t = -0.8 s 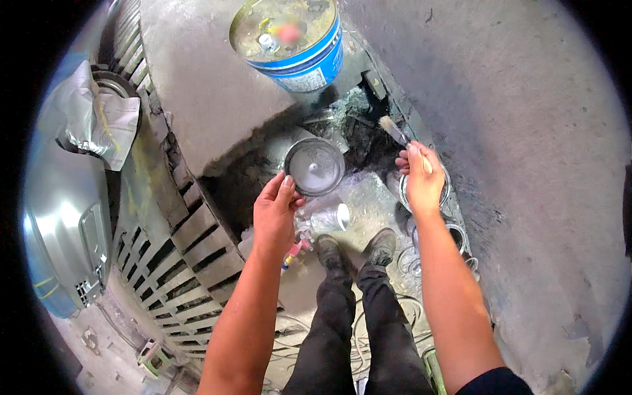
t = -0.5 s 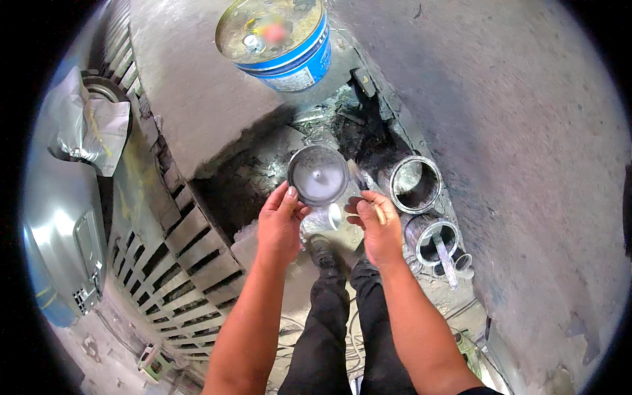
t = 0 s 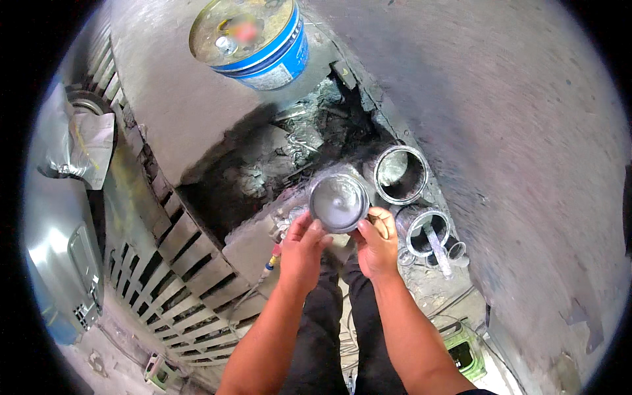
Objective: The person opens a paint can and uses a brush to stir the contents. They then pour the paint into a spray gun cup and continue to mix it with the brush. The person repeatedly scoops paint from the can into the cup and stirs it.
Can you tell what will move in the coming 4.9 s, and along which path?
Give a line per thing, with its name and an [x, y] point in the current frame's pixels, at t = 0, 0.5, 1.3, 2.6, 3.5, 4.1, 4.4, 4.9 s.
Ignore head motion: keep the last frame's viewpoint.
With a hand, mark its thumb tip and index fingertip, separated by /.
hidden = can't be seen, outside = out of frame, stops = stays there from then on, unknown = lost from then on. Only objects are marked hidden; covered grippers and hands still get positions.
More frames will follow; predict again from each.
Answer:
round gray cup lid: [339, 202] [423, 215] [428, 229] [425, 188] [425, 192] [379, 194] [356, 200] [332, 203]
small wooden-handled paintbrush: [376, 219] [449, 243] hidden [439, 171] [439, 176] [412, 212] [393, 206] [371, 204]
spray gun with gray cup: [289, 225] [297, 221] [293, 228] [239, 229] [236, 211] [268, 244] [270, 248] [266, 251]
left hand: [315, 222]/[315, 211] [280, 249]/[281, 252] [277, 251]/[275, 248] [254, 261]/[249, 255] [252, 248]/[242, 234] [267, 274]/[264, 272] [265, 290]/[266, 286] [259, 302]/[258, 293]
right hand: [362, 223]/[370, 210] [435, 238]/[442, 227] [437, 245]/[441, 233] [423, 203]/[423, 192] [422, 205]/[423, 194] [397, 215]/[410, 208] [377, 222]/[390, 210] [353, 227]/[366, 214]

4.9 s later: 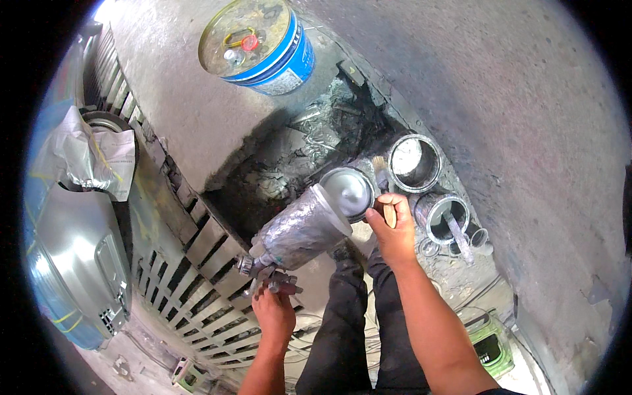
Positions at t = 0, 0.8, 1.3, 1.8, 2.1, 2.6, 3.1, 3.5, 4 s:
round gray cup lid: [347, 193] [364, 186] [376, 171] [404, 184] [438, 190] [420, 165] [421, 167] [431, 165] [423, 180]
small wooden-handled paintbrush: [384, 191] [400, 188] [414, 186] [440, 201] [467, 209] [430, 154] [438, 157] [449, 154] [435, 165]
spray gun with gray cup: [287, 242] [280, 265] [319, 281] [315, 272] [284, 267] [273, 274] [258, 222] [250, 208] [286, 231]
left hand: [282, 292]/[281, 283] [300, 293]/[298, 288] [327, 303]/[314, 276] [321, 300]/[317, 282] [299, 291]/[300, 284] [296, 288]/[294, 285] [284, 248]/[276, 248] [277, 239]/[269, 234] [284, 258]/[273, 248]
right hand: [368, 214]/[380, 200] [385, 205]/[396, 191] [403, 192]/[413, 180] [427, 201]/[438, 191] [454, 205]/[464, 201] [427, 177]/[428, 167] [428, 186]/[429, 176] [434, 186]/[435, 176] [434, 196]/[433, 188]

